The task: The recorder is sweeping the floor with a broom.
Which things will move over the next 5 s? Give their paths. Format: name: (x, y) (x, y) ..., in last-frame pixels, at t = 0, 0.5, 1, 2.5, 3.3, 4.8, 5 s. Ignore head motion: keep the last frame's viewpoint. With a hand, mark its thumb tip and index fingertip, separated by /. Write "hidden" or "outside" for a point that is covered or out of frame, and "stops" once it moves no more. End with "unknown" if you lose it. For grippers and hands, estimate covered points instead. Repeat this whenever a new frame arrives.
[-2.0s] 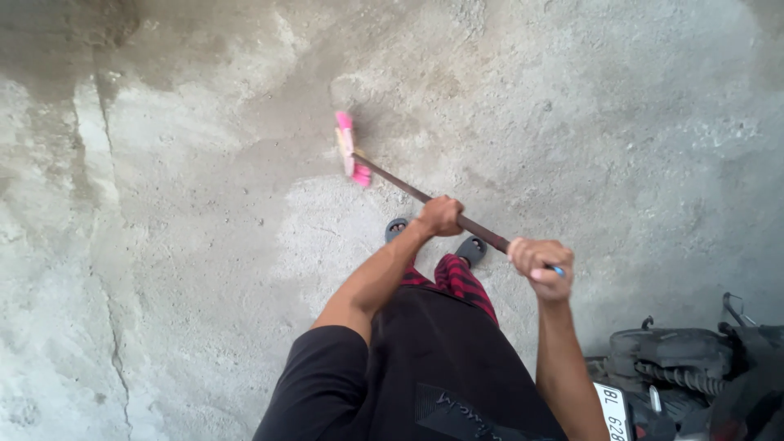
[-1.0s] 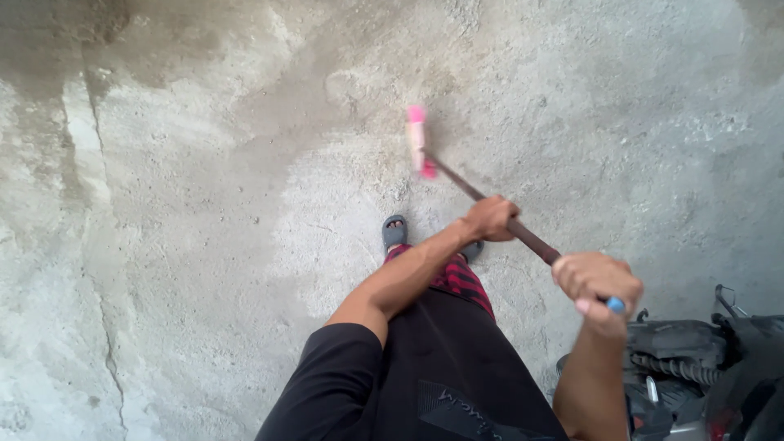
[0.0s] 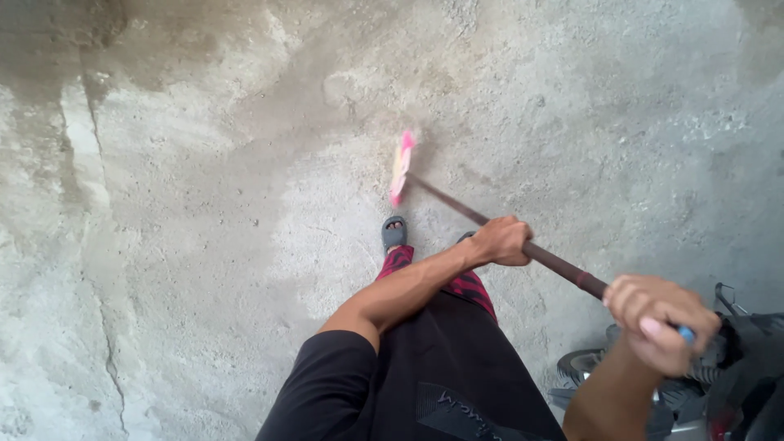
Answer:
pink broom with brown handle: (475, 217) (355, 232) (493, 203) (534, 183) (360, 185) (480, 99) (570, 67)
left hand: (521, 252)/(518, 249) (403, 244)/(396, 238) (533, 244)/(531, 240) (559, 229)/(553, 226) (396, 204)/(399, 206) (516, 127)/(512, 126) (606, 115)/(605, 115)
right hand: (647, 325)/(650, 332) (485, 249)/(488, 262) (632, 338)/(639, 344) (596, 292)/(614, 298) (493, 215)/(494, 230) (678, 85)/(669, 92) outside

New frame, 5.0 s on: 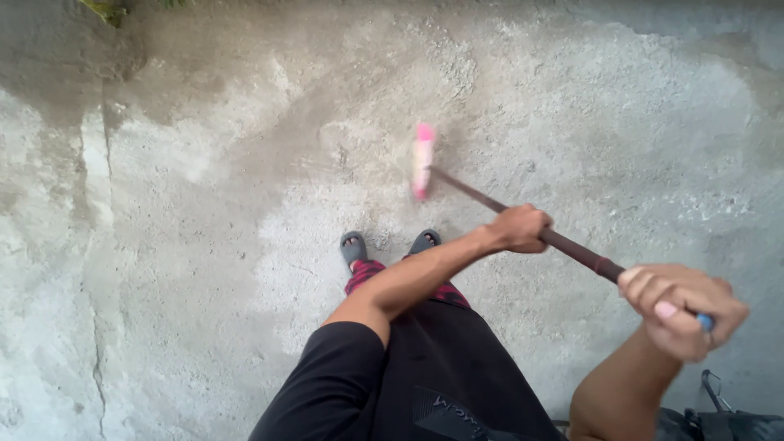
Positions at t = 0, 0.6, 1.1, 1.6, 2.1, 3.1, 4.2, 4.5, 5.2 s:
pink broom with brown handle: (492, 205) (402, 176) (289, 183) (355, 158) (302, 179) (369, 163) (334, 179) (343, 184) (320, 185)
left hand: (538, 240)/(539, 239) (452, 209)/(449, 207) (341, 201)/(341, 200) (425, 198)/(422, 195) (361, 198)/(360, 199) (429, 209)/(427, 206) (395, 217)/(395, 212) (406, 228)/(411, 224) (380, 211)/(373, 212)
right hand: (675, 298)/(683, 305) (506, 224)/(518, 234) (387, 194)/(396, 207) (412, 226)/(423, 237) (395, 196)/(405, 208) (364, 239)/(382, 250) (425, 260)/(433, 275) (381, 285)/(393, 292) (340, 271)/(360, 271)

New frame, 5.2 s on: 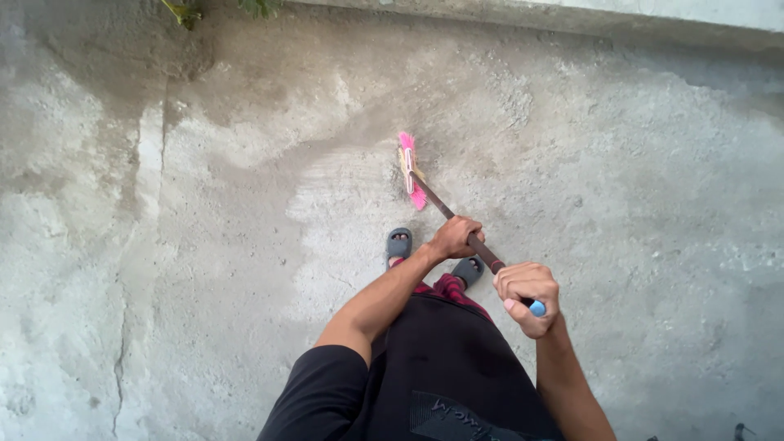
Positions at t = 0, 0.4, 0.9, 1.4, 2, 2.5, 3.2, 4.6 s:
pink broom with brown handle: (445, 211) (455, 216) (501, 225) (569, 230) (408, 199) (513, 217) (409, 209) (494, 216)
left hand: (480, 240)/(472, 239) (487, 241)/(477, 241) (530, 260)/(530, 255) (579, 278)/(567, 273) (440, 229)/(437, 228) (550, 269)/(549, 266) (442, 241)/(438, 238) (525, 256)/(520, 254)
right hand: (507, 303)/(524, 305) (522, 309)/(538, 309) (616, 352)/(630, 349) (588, 331)/(610, 340) (522, 253)/(523, 264) (674, 342)/(685, 357) (527, 263)/(526, 275) (567, 305)/(581, 312)

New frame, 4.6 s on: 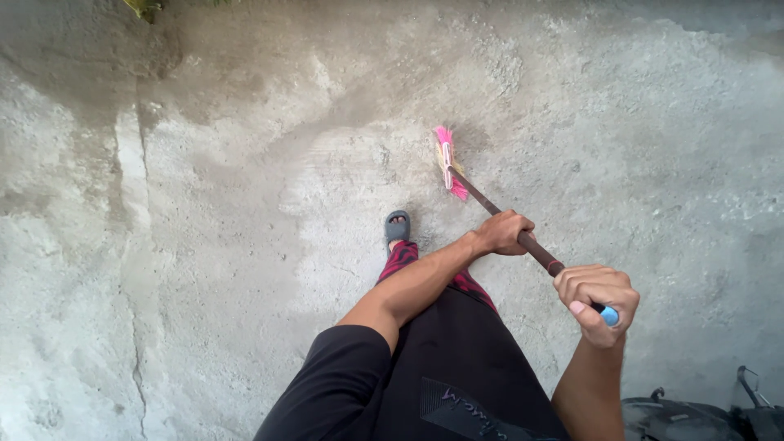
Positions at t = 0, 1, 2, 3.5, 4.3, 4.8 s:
pink broom with brown handle: (491, 208) (492, 213) (402, 210) (463, 205) (567, 242) (475, 217)
left hand: (527, 241)/(521, 240) (526, 246)/(519, 244) (449, 236)/(441, 231) (509, 241)/(505, 237) (585, 289)/(584, 286) (503, 243)/(499, 239)
right hand: (574, 307)/(588, 312) (572, 319)/(588, 322) (557, 262)/(554, 274) (644, 307)/(645, 316) (652, 359)/(662, 368) (625, 291)/(621, 301)

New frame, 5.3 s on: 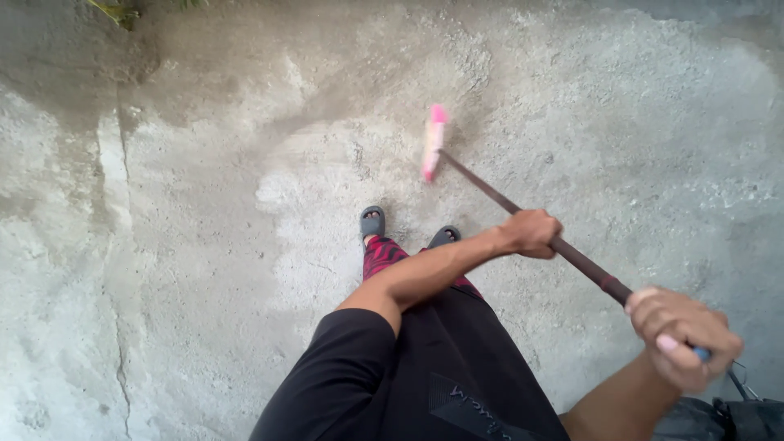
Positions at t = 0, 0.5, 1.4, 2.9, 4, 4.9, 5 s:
pink broom with brown handle: (508, 206) (448, 203) (424, 193) (365, 164) (498, 94) (448, 65) (483, 47)
left hand: (548, 246)/(545, 243) (493, 234)/(488, 228) (478, 240)/(478, 234) (426, 205)/(427, 200) (534, 161)/(533, 162) (479, 110)/(475, 109) (515, 99)/(512, 100)
right hand: (673, 342)/(676, 349) (577, 292)/(583, 299) (546, 311)/(546, 308) (415, 247)/(431, 256) (562, 187)/(578, 196) (620, 68)/(613, 86) (680, 52)/(684, 72)

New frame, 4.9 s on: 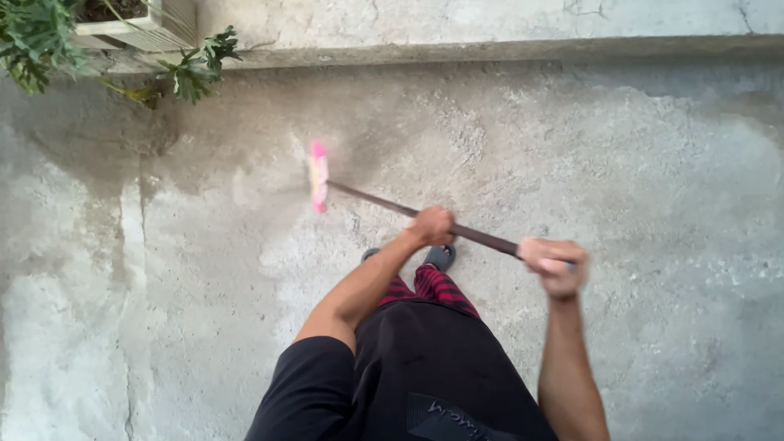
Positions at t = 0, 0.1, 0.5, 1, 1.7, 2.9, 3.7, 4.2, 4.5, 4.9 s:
pink broom with brown handle: (409, 212) (437, 206) (502, 176) (349, 169) (409, 124) (390, 123) (325, 148) (429, 80) (388, 96) (402, 81)
left hand: (448, 233)/(445, 231) (479, 231)/(476, 230) (540, 223)/(531, 221) (399, 193)/(398, 193) (467, 178)/(467, 176) (451, 173)/(450, 171) (382, 172)/(379, 172) (484, 139)/(483, 138) (446, 130)/(441, 129) (453, 111)/(447, 111)
right hand: (548, 262)/(545, 274) (589, 278)/(597, 289) (538, 294)/(557, 296) (435, 190)/(443, 200) (431, 202)/(448, 207) (436, 194)/(448, 200) (436, 140)/(447, 156) (471, 114)/(485, 124) (498, 67)/(509, 85) (552, 35)/(560, 55)

